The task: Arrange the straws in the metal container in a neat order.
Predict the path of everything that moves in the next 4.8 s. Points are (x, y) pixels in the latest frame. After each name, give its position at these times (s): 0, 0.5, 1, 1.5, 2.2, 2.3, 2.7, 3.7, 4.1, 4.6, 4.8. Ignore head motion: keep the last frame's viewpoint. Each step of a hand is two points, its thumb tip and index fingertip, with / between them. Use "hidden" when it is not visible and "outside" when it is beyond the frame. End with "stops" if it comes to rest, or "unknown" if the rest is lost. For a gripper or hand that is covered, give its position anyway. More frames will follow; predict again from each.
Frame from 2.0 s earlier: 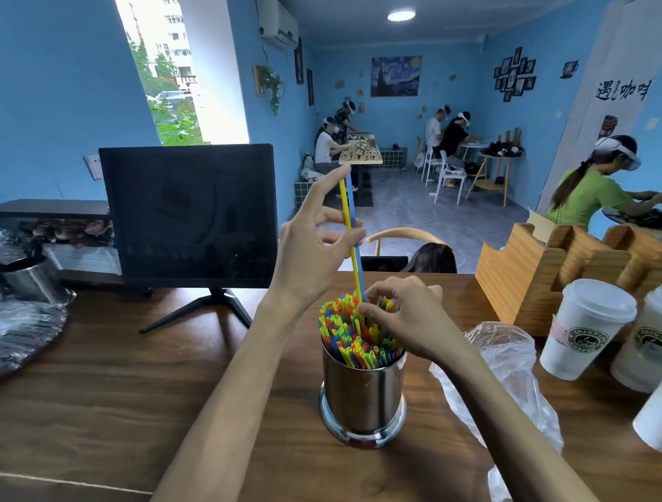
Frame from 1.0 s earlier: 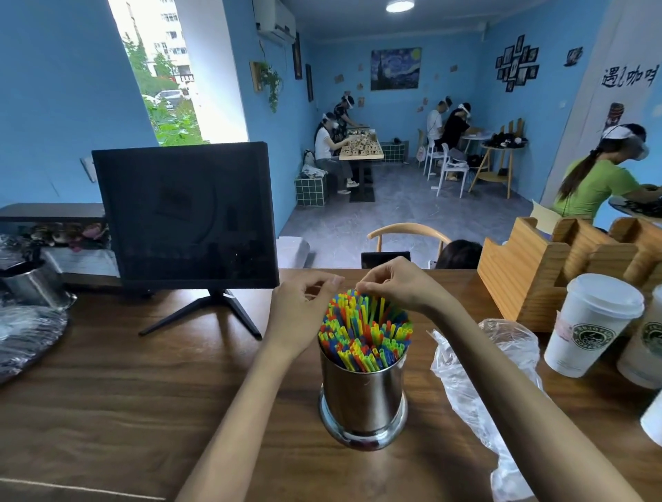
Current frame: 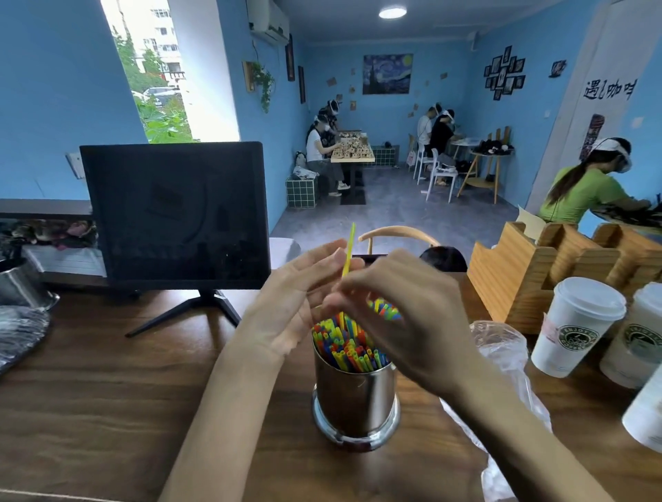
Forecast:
yellow straw: (346, 265) (330, 245) (349, 292) hidden hidden hidden hidden hidden hidden hidden hidden
small bunch of red straws: hidden hidden hidden (374, 265) (344, 256) (353, 251) (369, 255) (365, 256) (364, 246) (367, 255) (377, 251)
left hand: (345, 253)/(350, 244) (338, 268)/(298, 188) (353, 284)/(345, 232) (341, 270)/(346, 285) (349, 256)/(355, 254) (354, 260)/(360, 254) (369, 270)/(376, 265) (357, 248)/(361, 233) (367, 241)/(378, 242) (368, 268)/(373, 265) (373, 271)/(380, 258)
right hand: (331, 291)/(343, 290) (361, 281)/(365, 296) (358, 283)/(363, 300) (393, 211)/(388, 221) (365, 262)/(369, 250) (375, 228)/(387, 198) (363, 210)/(367, 174) (357, 232)/(348, 219) (360, 228)/(358, 209) (357, 253)/(368, 189) (377, 229)/(393, 162)

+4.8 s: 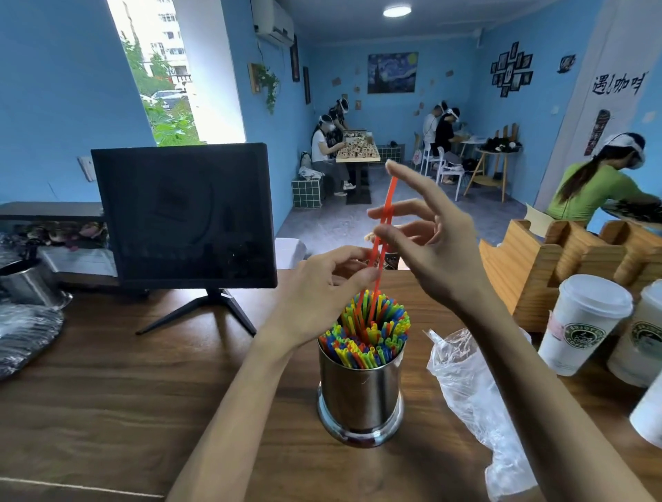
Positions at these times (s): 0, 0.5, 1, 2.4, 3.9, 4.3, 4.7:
blue straw: hidden hidden hidden hidden (358, 253) (357, 290) hidden
left hand: (375, 268)/(382, 256) (345, 287)/(353, 286) (349, 302)/(354, 292) (351, 303)/(351, 305) (322, 224)/(332, 222) (360, 261)/(358, 257) (385, 365)/(369, 338)
right hand: (378, 227)/(394, 161) (356, 303)/(353, 286) (370, 288)/(365, 289) (368, 302)/(362, 299) (385, 262)/(382, 275) (387, 293)/(388, 296) (385, 292)/(385, 297)

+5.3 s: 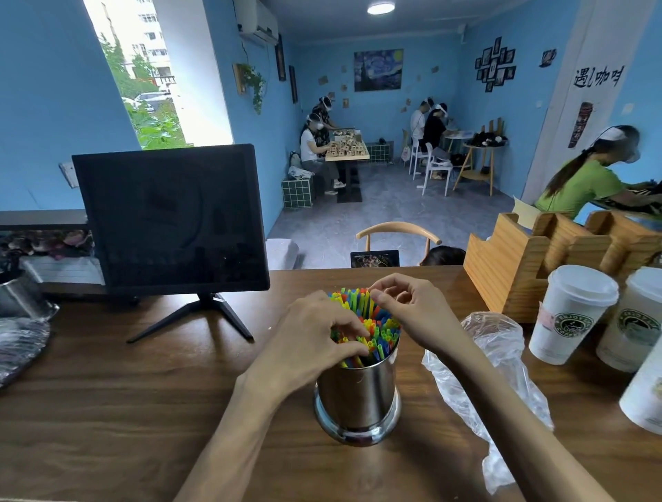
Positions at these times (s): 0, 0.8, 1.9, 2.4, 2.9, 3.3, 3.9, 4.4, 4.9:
small bunch of yellow and green straws: hidden (339, 299) (382, 250) (365, 269) (391, 239) (373, 286) hidden hidden hidden
red straw: hidden hidden hidden hidden hidden hidden hidden (350, 324) (343, 292)
left hand: (371, 349)/(368, 332) (320, 259)/(316, 240) (339, 288)/(331, 281) (339, 249)/(335, 233) (342, 241)/(334, 213) (342, 269)/(335, 243) (357, 378)/(355, 349) (347, 305)/(352, 284) (332, 262)/(331, 242)
right hand: (373, 290)/(371, 295) (357, 285)/(340, 295) (367, 211)/(361, 240) (340, 238)/(357, 278) (371, 213)/(379, 252) (347, 266)/(359, 248) (348, 290)/(339, 291) (348, 286)/(339, 288) (342, 297)/(336, 290)

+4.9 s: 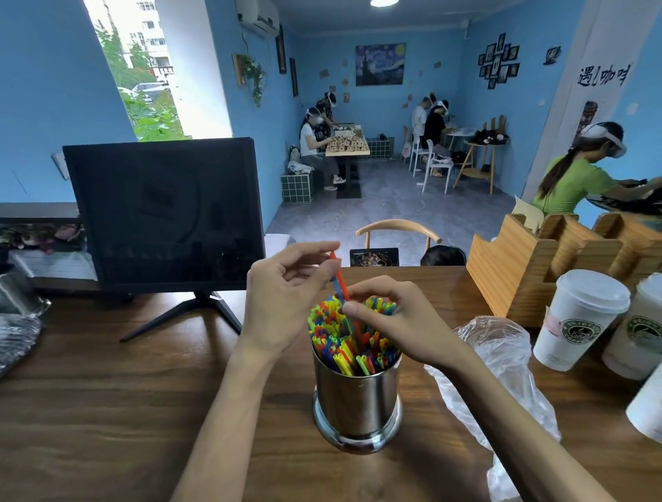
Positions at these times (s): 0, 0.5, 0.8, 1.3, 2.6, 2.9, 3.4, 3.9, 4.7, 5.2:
red straw: (346, 297) (380, 252) (378, 266) (350, 289) (368, 290) hidden hidden hidden hidden hidden
blue straw: (344, 311) (347, 321) (337, 293) (346, 293) hidden hidden hidden hidden hidden hidden
green straw: hidden hidden hidden hidden hidden hidden hidden (340, 282) (379, 263) hidden
left hand: (336, 265)/(335, 244) (336, 274)/(324, 261) (306, 226)/(296, 221) (285, 214)/(281, 211) (373, 281)/(376, 256) (370, 304)/(377, 295) (349, 282)/(347, 293) (354, 232)/(358, 226) (350, 299)/(355, 302) (346, 280)/(351, 287)
right hand: (346, 303)/(339, 294) (376, 250)/(378, 224) (372, 248)/(361, 239) (349, 285)/(330, 282) (350, 304)/(354, 285) (361, 302)/(367, 254) (369, 285)/(362, 280) (378, 268)/(366, 278) (380, 248)/(397, 189) (357, 292)/(355, 305)

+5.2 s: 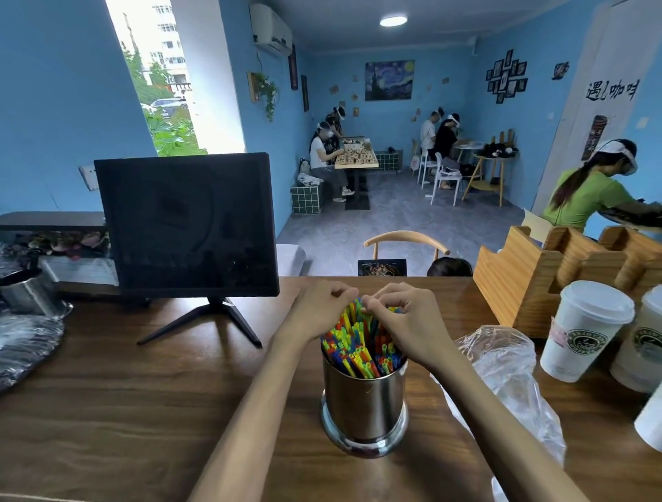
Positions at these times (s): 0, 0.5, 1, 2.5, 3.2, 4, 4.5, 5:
pair of blue straws: hidden (349, 290) (366, 246) hidden hidden hidden hidden hidden
small bunch of blue and red straws: hidden hidden hidden hidden hidden (338, 271) (370, 262) (381, 246)
left hand: (355, 287)/(359, 294) (354, 255)/(355, 259) (392, 285)/(393, 270) (338, 272)/(343, 273) (356, 293)/(353, 304) (343, 217)/(345, 211) (385, 291)/(389, 281) (373, 311)/(356, 265)
right hand: (365, 298)/(363, 310) (363, 298)/(360, 308) (370, 244)/(359, 258) (371, 294)/(362, 280) (377, 291)/(368, 290) (372, 274)/(365, 289) (367, 258)/(353, 264) (369, 262)/(367, 263)

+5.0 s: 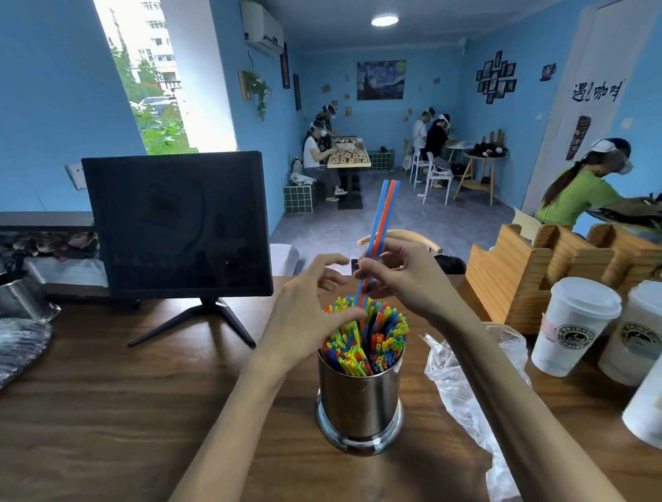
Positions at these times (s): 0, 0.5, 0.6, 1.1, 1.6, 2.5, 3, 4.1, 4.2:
small bunch of blue and red straws: (375, 244) (358, 286) (360, 295) hidden hidden hidden hidden hidden hidden
green straw: hidden hidden hidden hidden hidden (334, 253) (357, 245) hidden hidden
left hand: (368, 309)/(351, 263) (367, 249)/(356, 207) (369, 261)/(367, 225) (367, 298)/(379, 302) (351, 302)/(361, 287) (337, 264)/(357, 268) (361, 270)/(373, 261) (354, 296)/(364, 282) (354, 296)/(364, 284)
right hand: (364, 260)/(362, 261) (348, 300)/(351, 295) (351, 309)/(357, 305) (382, 276)/(377, 271) (371, 291)/(368, 301) (310, 338)/(309, 330) (365, 229)/(367, 185) (387, 295)/(395, 308) (385, 299)/(394, 311)

